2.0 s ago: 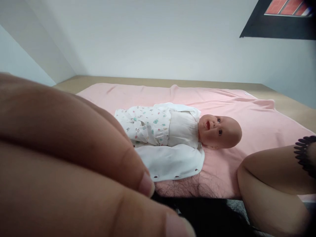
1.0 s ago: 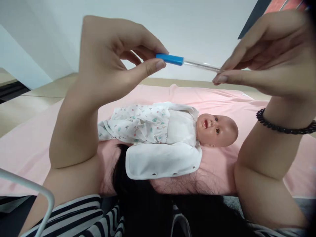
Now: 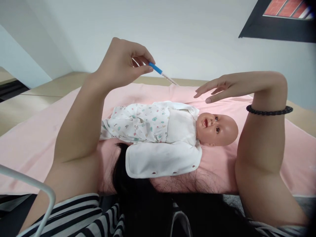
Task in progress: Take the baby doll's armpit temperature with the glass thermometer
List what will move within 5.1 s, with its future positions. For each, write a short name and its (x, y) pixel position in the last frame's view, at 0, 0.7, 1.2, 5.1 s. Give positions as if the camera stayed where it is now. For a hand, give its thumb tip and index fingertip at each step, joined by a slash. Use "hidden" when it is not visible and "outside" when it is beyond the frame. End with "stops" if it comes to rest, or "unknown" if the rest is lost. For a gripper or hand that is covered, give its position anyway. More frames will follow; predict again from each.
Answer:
glass thermometer with blue end: (163, 74) (183, 95) (202, 106) (202, 106)
left hand: (152, 68)/(155, 66) (173, 85)/(176, 83) (171, 93)/(173, 89) (164, 93)/(161, 97)
right hand: (208, 102)/(196, 97) (202, 121)/(180, 107) (208, 102)/(197, 96) (186, 123)/(177, 118)

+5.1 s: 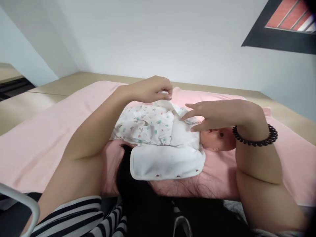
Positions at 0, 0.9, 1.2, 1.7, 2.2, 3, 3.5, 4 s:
left hand: (170, 97)/(167, 100) (163, 102)/(159, 100) (164, 102)/(159, 100) (166, 99)/(159, 98) (161, 110)/(154, 108) (156, 112)/(150, 112) (152, 113)/(148, 111) (151, 119)/(147, 118)
right hand: (191, 127)/(182, 122) (182, 140)/(187, 129) (182, 141)/(173, 118) (186, 140)/(192, 129) (207, 127)/(207, 131) (200, 128)/(200, 129) (205, 125)/(201, 127) (204, 129)/(202, 131)

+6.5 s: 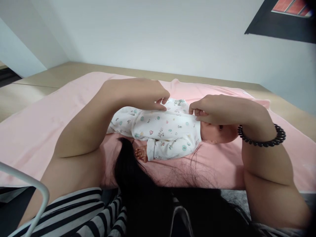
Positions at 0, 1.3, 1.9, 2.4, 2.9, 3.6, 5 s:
left hand: (165, 109)/(159, 108) (171, 117)/(159, 113) (172, 118)/(162, 114) (193, 119)/(189, 114) (191, 118)/(190, 116) (190, 120)/(191, 118) (192, 122)/(191, 119)
right hand: (203, 116)/(206, 117) (196, 122)/(196, 125) (199, 121)/(201, 122) (193, 119)/(202, 116) (198, 118)/(195, 114) (198, 117)/(195, 112) (200, 116)/(197, 114)

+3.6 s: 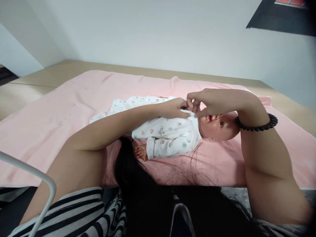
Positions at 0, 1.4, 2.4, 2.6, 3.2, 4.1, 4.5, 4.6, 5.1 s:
left hand: (189, 118)/(191, 116) (192, 120)/(191, 117) (191, 119)/(190, 117) (191, 119)/(191, 118) (192, 120)/(189, 117) (177, 114)/(174, 116) (171, 117)/(174, 116) (170, 117)/(173, 116) (167, 114)/(166, 111)
right hand: (198, 115)/(195, 110) (200, 114)/(197, 112) (197, 117)/(199, 117) (199, 116)/(203, 117) (198, 116)/(205, 117) (184, 112)/(182, 111) (181, 115)/(182, 115) (182, 115)/(182, 113) (182, 113)/(187, 117)

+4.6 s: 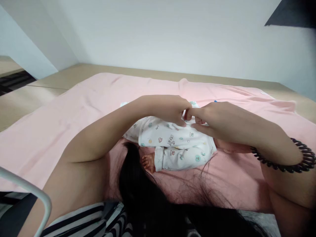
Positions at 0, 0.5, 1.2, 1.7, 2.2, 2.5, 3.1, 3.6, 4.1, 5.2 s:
left hand: (182, 124)/(185, 123) (179, 121)/(178, 118) (181, 119)/(185, 120) (188, 123)/(189, 121) (184, 124)/(182, 122) (176, 119)/(171, 119) (167, 121)/(170, 120) (165, 120)/(169, 122) (165, 122)/(162, 122) (163, 123)/(161, 121)
right hand: (195, 122)/(195, 120) (195, 120)/(201, 125) (200, 119)/(209, 125) (199, 117)/(211, 123) (202, 121)/(212, 127) (199, 121)/(204, 122) (188, 137)/(185, 140) (187, 140)/(176, 138) (186, 141)/(175, 134) (185, 142)/(174, 133)

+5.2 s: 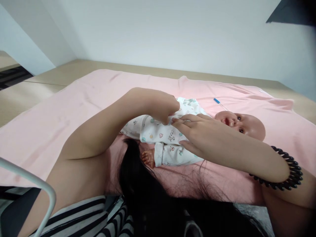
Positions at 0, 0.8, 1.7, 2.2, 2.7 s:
right hand: (184, 138)/(174, 129) (185, 138)/(174, 126) (183, 142)/(174, 128) (184, 142)/(174, 129) (179, 142)/(175, 129)

